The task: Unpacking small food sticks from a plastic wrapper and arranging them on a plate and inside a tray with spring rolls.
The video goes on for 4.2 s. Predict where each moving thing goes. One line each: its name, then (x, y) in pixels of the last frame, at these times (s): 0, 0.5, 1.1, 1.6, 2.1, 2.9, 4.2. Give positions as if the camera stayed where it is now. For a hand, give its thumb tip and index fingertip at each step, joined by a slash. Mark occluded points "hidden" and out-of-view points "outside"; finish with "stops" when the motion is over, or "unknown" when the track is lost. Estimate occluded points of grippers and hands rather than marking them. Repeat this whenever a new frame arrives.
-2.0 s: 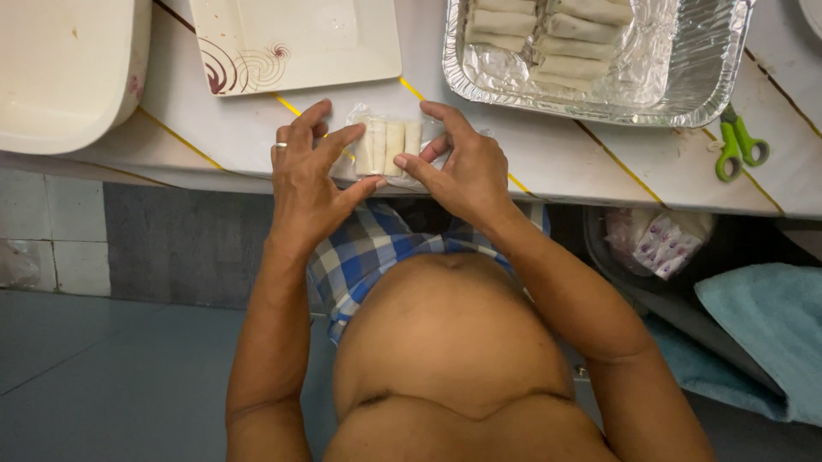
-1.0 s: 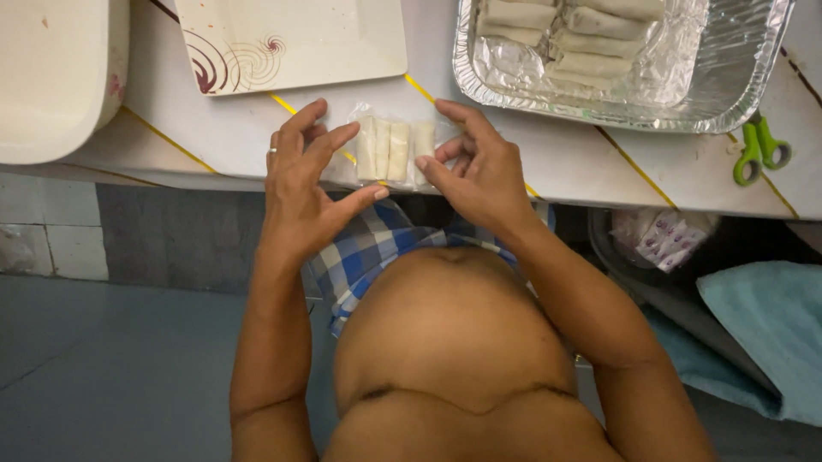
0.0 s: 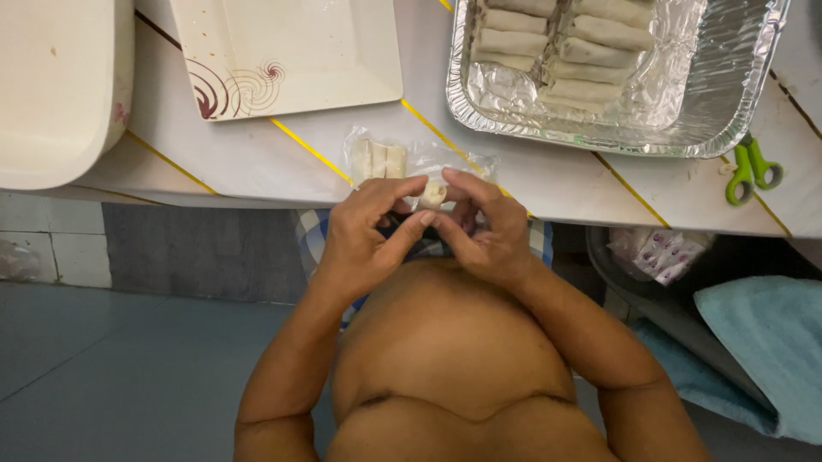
single white spring roll: (433, 195) (426, 197) (410, 214) (402, 208) (408, 207) (424, 230) (422, 229)
left hand: (431, 215)/(425, 179) (429, 211)/(425, 188) (405, 205)/(405, 188) (385, 202)/(399, 188) (387, 208)/(396, 189) (436, 247)/(419, 211) (429, 236)/(412, 223)
right hand: (432, 219)/(450, 171) (428, 220)/(435, 189) (446, 216)/(428, 174) (433, 251)/(433, 197) (423, 243)/(433, 195) (448, 217)/(424, 205) (431, 235)/(434, 218)

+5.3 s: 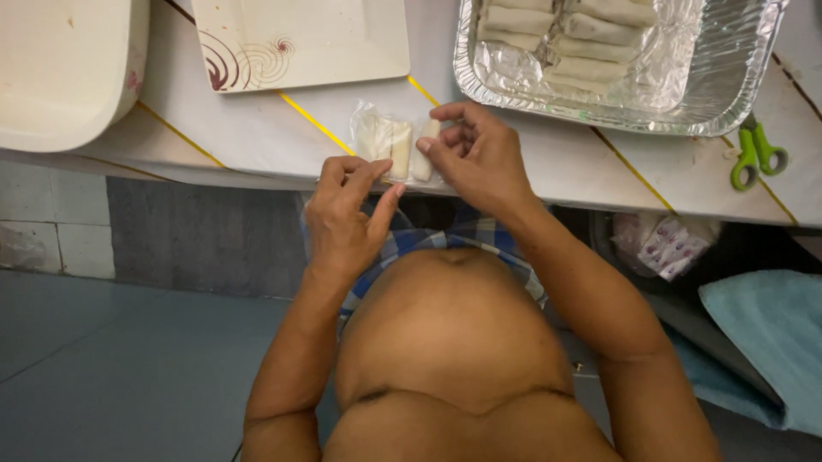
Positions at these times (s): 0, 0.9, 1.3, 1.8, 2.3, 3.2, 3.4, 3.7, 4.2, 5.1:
single white spring roll: (425, 149) (418, 148) (418, 145) (418, 143) (436, 164) (655, 206) (686, 209) (697, 206) (721, 192) (800, 150)
clear plastic wrapper with rolls: (390, 148) (391, 148) (392, 147) (392, 147) (423, 145) stops
green-handled scissors: (754, 142) (754, 142) (754, 142) (754, 142) (754, 142) (754, 142) (754, 142) (754, 142) (710, 131) (723, 142)
left hand: (400, 182)/(385, 162) (387, 173)/(371, 147) (380, 167)/(371, 145) (383, 175)/(374, 153) (421, 192)/(398, 146) (654, 218)/(663, 176) (684, 224)/(690, 189) (699, 215)/(691, 195) (730, 196)/(728, 185) (803, 146)/(793, 142)
right hand: (426, 142)/(435, 113) (426, 158)/(431, 102) (426, 156)/(431, 102) (409, 155)/(426, 99) (427, 186)/(465, 117) (667, 222)/(703, 184) (693, 221)/(728, 185) (741, 209)/(772, 193) (807, 173)/outside outside

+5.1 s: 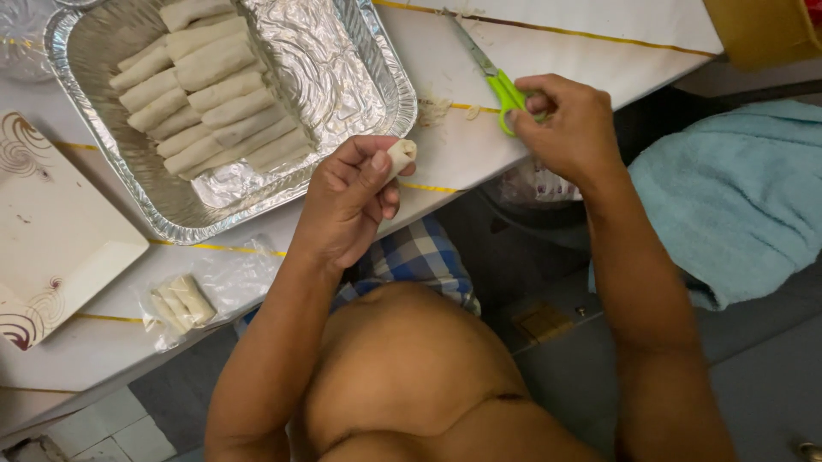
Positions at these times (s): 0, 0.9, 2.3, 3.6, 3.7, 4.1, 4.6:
single white spring roll: (399, 155) (398, 126) (410, 136) (405, 137) (406, 138) (410, 135) (405, 124)
green-handled scissors: (500, 83) (452, 185) (450, 188) (448, 189) (449, 191) (451, 189) (462, 184)
left hand: (389, 157)/(396, 148) (388, 126)/(397, 113) (406, 128)/(416, 123) (406, 131)/(413, 125) (407, 133)/(413, 127) (408, 124)/(417, 124) (400, 116)/(406, 112)
right hand: (513, 115)/(517, 83) (454, 236)/(456, 172) (452, 231)/(452, 183) (450, 233)/(450, 185) (450, 232)/(449, 187) (452, 232)/(452, 189) (461, 231)/(456, 187)

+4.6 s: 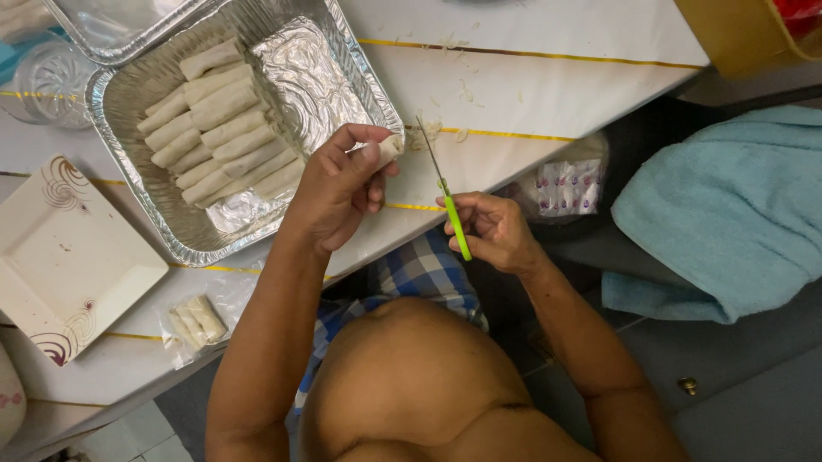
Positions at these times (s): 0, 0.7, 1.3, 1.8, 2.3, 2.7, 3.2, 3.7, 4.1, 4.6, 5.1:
single white spring roll: (384, 150) (376, 167) (377, 171) (381, 170) (378, 177) (368, 206) (365, 217) (370, 226) stops
green-handled scissors: (450, 203) (437, 218) (435, 217) (435, 214) (465, 155) (470, 140) stops
left hand: (377, 144)/(386, 139) (389, 171)/(391, 159) (395, 176)/(396, 161) (395, 173)/(397, 161) (387, 181)/(388, 161) (366, 211)/(375, 187) (359, 224)/(367, 198) (362, 227)/(371, 209) (364, 228)/(374, 212) stops
right hand: (447, 247)/(442, 205) (437, 262)/(435, 215) (434, 259)/(432, 216) (435, 252)/(432, 217) (476, 190)/(488, 165) (487, 160)/(491, 148) (409, 218)/(410, 191) (371, 236)/(375, 220) (381, 236)/(382, 221) (379, 236)/(383, 227) (373, 240)/(377, 230)

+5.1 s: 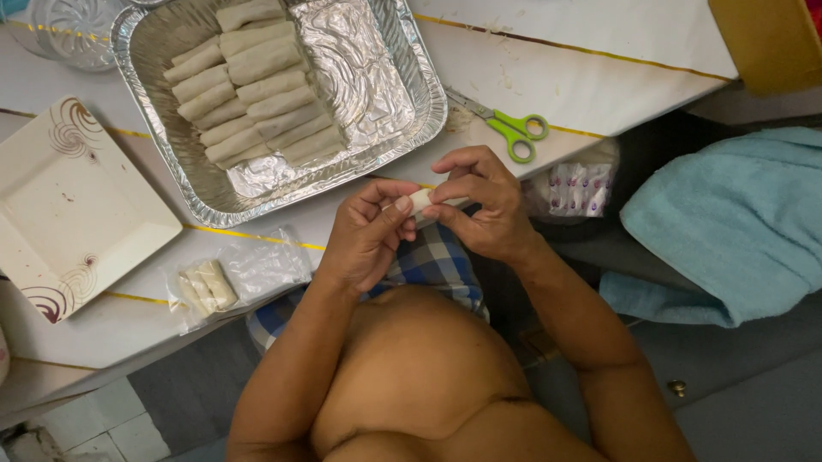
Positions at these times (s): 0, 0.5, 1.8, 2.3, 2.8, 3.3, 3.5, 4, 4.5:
single white spring roll: (416, 200) (400, 211) (186, 290) (195, 286) stops
clear plastic wrapper with rolls: (218, 282) (218, 282) (188, 286) (194, 285) stops
left hand: (408, 199)/(415, 188) (400, 212)/(400, 194) (204, 285)/(182, 295) (223, 299)/(187, 290) (233, 298)/(212, 301) (228, 308)/(187, 306) (227, 311)/(190, 308) (223, 313)/(189, 310) (220, 313)/(190, 311)
right hand: (425, 207)/(430, 198) (413, 232)/(418, 181) (242, 283)/(239, 267) (224, 297)/(216, 288) (222, 292)/(210, 282) (228, 286)/(204, 282) (223, 289)/(205, 280) (219, 298)/(201, 292) (208, 310)/(194, 291)

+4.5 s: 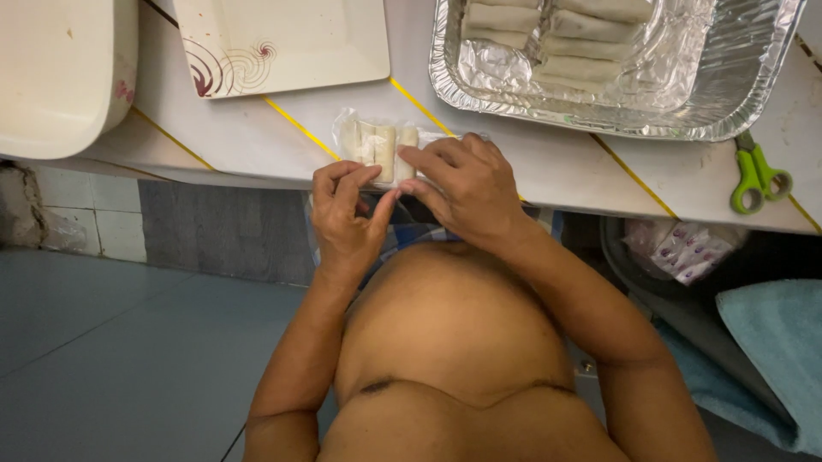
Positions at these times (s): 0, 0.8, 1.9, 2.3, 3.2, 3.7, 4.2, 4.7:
single white spring roll: (406, 151) (412, 157) (540, 212) (494, 242) (463, 209) (468, 202) (484, 199) (517, 193)
clear plastic wrapper with rolls: (379, 150) (381, 155) (401, 156) (398, 159) (390, 159) (390, 162) (394, 159) (392, 152)
left hand: (395, 188)/(375, 169) (398, 196)/(378, 178) (486, 196)/(474, 191) (467, 204)/(461, 206) (441, 216)/(436, 216) (455, 219)/(456, 218) (443, 204)/(438, 185) (430, 188)/(424, 174)
right hand: (406, 181)/(401, 153) (406, 178)/(410, 122) (534, 229)/(550, 183) (498, 257)/(489, 200) (470, 227)/(465, 164) (469, 216)/(467, 162) (485, 214)/(488, 164) (523, 211)/(532, 158)

